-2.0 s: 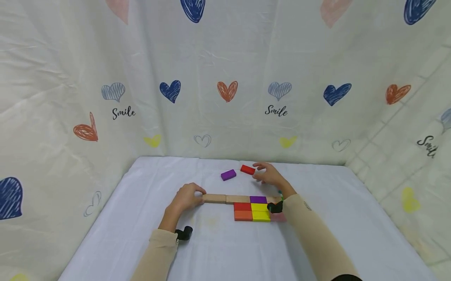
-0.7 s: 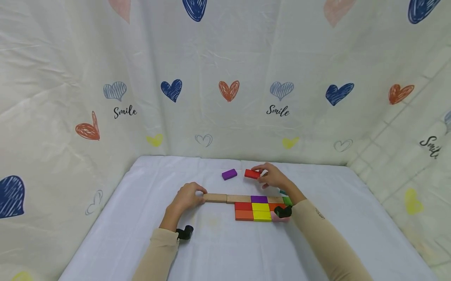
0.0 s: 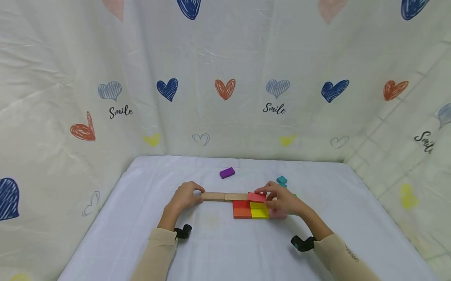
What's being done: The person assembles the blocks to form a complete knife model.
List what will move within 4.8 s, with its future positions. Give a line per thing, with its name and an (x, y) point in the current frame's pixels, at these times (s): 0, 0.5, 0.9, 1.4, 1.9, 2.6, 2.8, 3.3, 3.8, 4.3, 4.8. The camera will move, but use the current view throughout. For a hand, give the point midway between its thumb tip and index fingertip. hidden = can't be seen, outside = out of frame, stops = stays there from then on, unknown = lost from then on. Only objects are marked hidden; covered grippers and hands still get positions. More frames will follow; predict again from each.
red rectangular block: (256, 197) (249, 216) (246, 223) stops
right hand: (265, 200) (258, 218) (254, 224) (253, 224) (253, 225) (254, 222) (255, 211) (246, 179) (239, 171) (235, 171) (237, 176)

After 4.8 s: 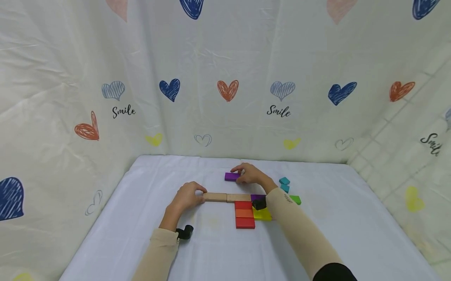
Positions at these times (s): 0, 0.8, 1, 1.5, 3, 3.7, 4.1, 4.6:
purple rectangular block: (233, 177) (246, 182) (251, 186) (262, 198) (265, 224) stops
right hand: (240, 177) (254, 184) (259, 188) (270, 200) (274, 225) (275, 225) (276, 222) (292, 188)

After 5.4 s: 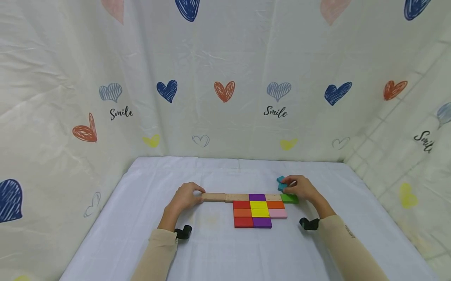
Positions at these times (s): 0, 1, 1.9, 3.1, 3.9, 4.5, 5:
small teal square block: (283, 187) (291, 198) (288, 206) stops
right hand: (288, 188) (297, 198) (295, 207) (296, 207) (291, 180) (288, 184) (290, 184)

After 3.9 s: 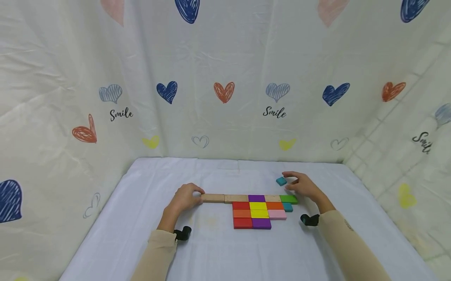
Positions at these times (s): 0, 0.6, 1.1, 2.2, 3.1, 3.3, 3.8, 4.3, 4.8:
small teal square block: (281, 181) (281, 184) (283, 183) (286, 206) (278, 221) (276, 223) stops
right hand: (290, 181) (287, 184) (290, 185) (293, 207) (284, 223) stops

